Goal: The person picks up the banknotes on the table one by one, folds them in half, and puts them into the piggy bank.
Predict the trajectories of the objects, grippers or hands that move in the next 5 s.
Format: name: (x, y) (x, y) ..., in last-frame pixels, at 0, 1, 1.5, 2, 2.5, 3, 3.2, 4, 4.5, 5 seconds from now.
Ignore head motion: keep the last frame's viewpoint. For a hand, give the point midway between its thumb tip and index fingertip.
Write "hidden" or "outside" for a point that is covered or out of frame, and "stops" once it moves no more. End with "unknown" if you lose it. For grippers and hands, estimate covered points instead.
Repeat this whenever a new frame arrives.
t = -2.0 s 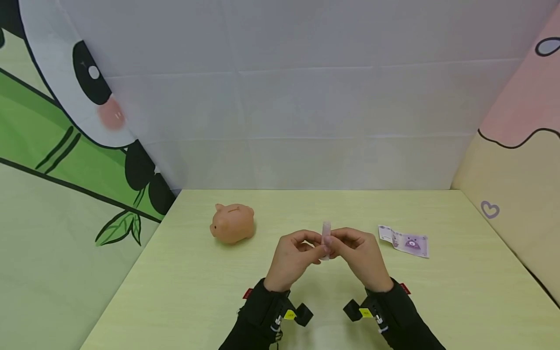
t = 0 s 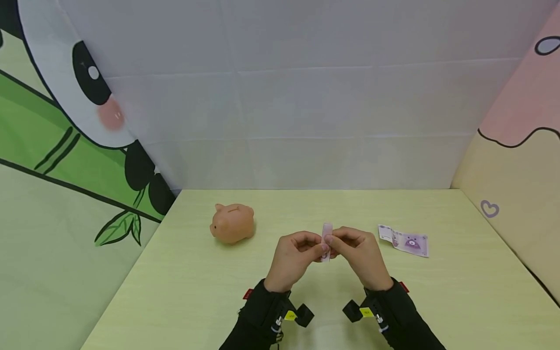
left hand: (319, 244) (325, 248) (327, 254) (327, 256) (327, 257) (326, 256) (325, 255) (306, 244) (257, 217) (222, 199)

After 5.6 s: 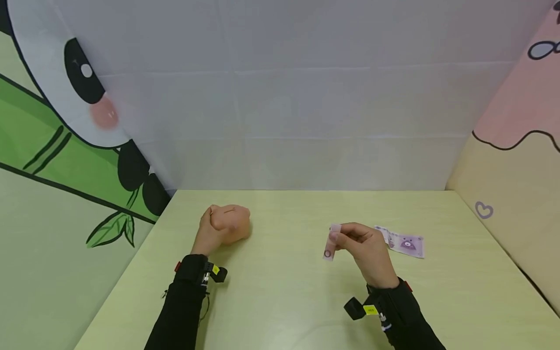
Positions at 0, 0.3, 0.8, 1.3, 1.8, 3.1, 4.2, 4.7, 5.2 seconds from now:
folded pink banknote: (332, 242) (334, 241) (335, 240) (333, 241) (332, 242) (322, 244) (316, 245) stops
pink piggy bank: (229, 224) (230, 224) (242, 230) (255, 236) (274, 246) (311, 265) stops
right hand: (323, 234) (326, 234) (327, 234) (326, 235) (325, 235) (314, 237) (307, 238) stops

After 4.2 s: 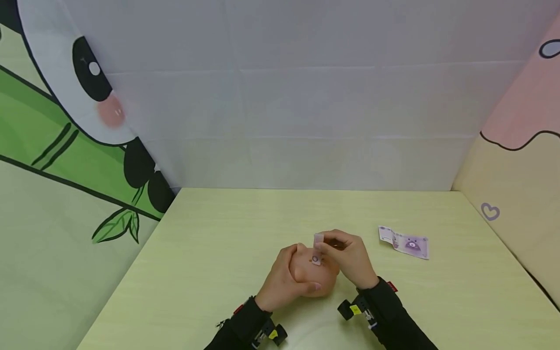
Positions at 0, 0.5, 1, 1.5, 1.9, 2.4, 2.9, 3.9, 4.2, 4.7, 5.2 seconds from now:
folded pink banknote: (318, 249) (318, 249) (318, 248) (317, 250) (316, 252) (316, 253) (316, 255) (314, 257) stops
right hand: (308, 241) (307, 244) (308, 245) (308, 248) (306, 250) (306, 254) (309, 249) (307, 254) (306, 257) stops

